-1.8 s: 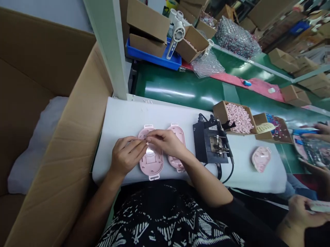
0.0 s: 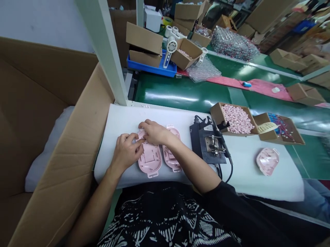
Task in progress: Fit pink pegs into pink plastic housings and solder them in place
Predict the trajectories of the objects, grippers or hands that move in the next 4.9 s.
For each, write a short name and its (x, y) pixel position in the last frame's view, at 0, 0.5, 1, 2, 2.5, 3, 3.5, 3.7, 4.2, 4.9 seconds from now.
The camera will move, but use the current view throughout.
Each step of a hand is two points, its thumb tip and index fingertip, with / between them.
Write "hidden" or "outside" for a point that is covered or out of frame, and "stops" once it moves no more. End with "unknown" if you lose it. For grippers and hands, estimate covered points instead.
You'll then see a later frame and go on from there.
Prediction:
pink plastic housing: (148, 153) hidden hidden (142, 145) stops
pink plastic housing: (172, 148) (172, 148) (172, 148) (170, 155) (169, 154) (169, 155) (169, 155) (169, 154) (170, 154) (172, 152)
soldering iron: (220, 137) (220, 137) (220, 137) (220, 137) (220, 137) (220, 137) (220, 137) (220, 137) (246, 135) (199, 155)
right hand: (147, 135)/(140, 128) (228, 110)/(219, 108) (232, 112)/(235, 112) (171, 144)/(168, 142) (173, 143)/(167, 140) (174, 139)/(168, 132) (175, 136)/(169, 130) (229, 126)/(228, 119) (246, 137)/(241, 135) (194, 150)/(198, 152)

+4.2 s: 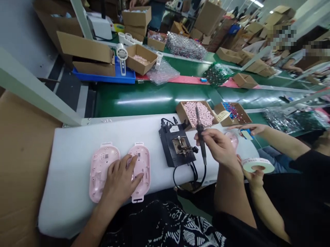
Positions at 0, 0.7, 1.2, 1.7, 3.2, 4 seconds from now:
soldering iron: (201, 134) (165, 163) (163, 165) (162, 165) (188, 154) (126, 163)
left hand: (139, 171)/(136, 157) (140, 173)/(137, 157) (140, 173)/(137, 158) (140, 173)/(137, 158) (138, 176)/(136, 161) (103, 169)/(106, 161)
right hand: (200, 137)/(196, 135) (160, 161)/(164, 162) (157, 164)/(160, 165) (156, 165)/(160, 167) (182, 156)/(184, 151) (124, 160)/(123, 163)

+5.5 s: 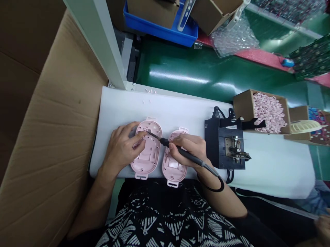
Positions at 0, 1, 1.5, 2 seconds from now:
pink plastic housing: (146, 148) (155, 157) (180, 149) (301, 169)
pink plastic housing: (176, 157) (176, 157) (190, 148) (308, 172)
soldering iron: (178, 149) (268, 140) (313, 154) hidden
left hand: (142, 140)/(147, 133) (150, 142)/(152, 132) (174, 145)/(176, 133) (288, 146)/(312, 116)
right hand: (171, 144)/(172, 148) (253, 135)/(255, 127) (270, 179)/(282, 177) (309, 178)/(328, 168)

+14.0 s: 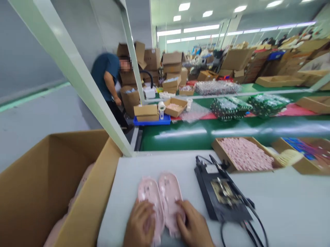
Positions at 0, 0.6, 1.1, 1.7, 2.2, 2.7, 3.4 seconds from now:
pink plastic housing: (150, 208) (150, 215) (152, 207) (151, 208) (153, 228) (151, 214) (154, 231)
left hand: (152, 216)/(155, 214) (153, 217)/(154, 215) (150, 208)/(150, 204) (143, 190)/(140, 182) (150, 207)/(151, 188) (149, 203)/(151, 193) (154, 210)/(153, 210)
right hand: (181, 214)/(175, 205) (190, 222)/(186, 206) (236, 152)/(238, 147) (240, 149)/(237, 149) (154, 205)/(150, 204) (155, 205)/(148, 203) (157, 206)/(150, 191)

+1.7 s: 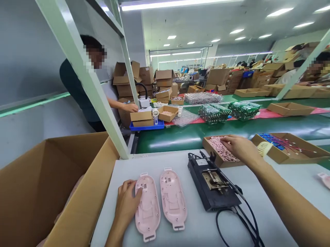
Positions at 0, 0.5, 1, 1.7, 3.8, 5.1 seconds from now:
pink plastic housing: (147, 206) (149, 221) (147, 208) (150, 223) (138, 195) (138, 195)
pink plastic housing: (173, 199) (173, 199) (173, 199) (173, 199) hidden (182, 213)
left hand: (139, 190)/(137, 183) (147, 205)/(147, 188) (146, 201)/(147, 192) (150, 208)/(150, 208) unknown
right hand: (223, 143)/(221, 144) (150, 201)/(146, 201) (151, 202)/(144, 201) (153, 202)/(146, 188) (227, 143)/(228, 145) (175, 193)/(178, 196)

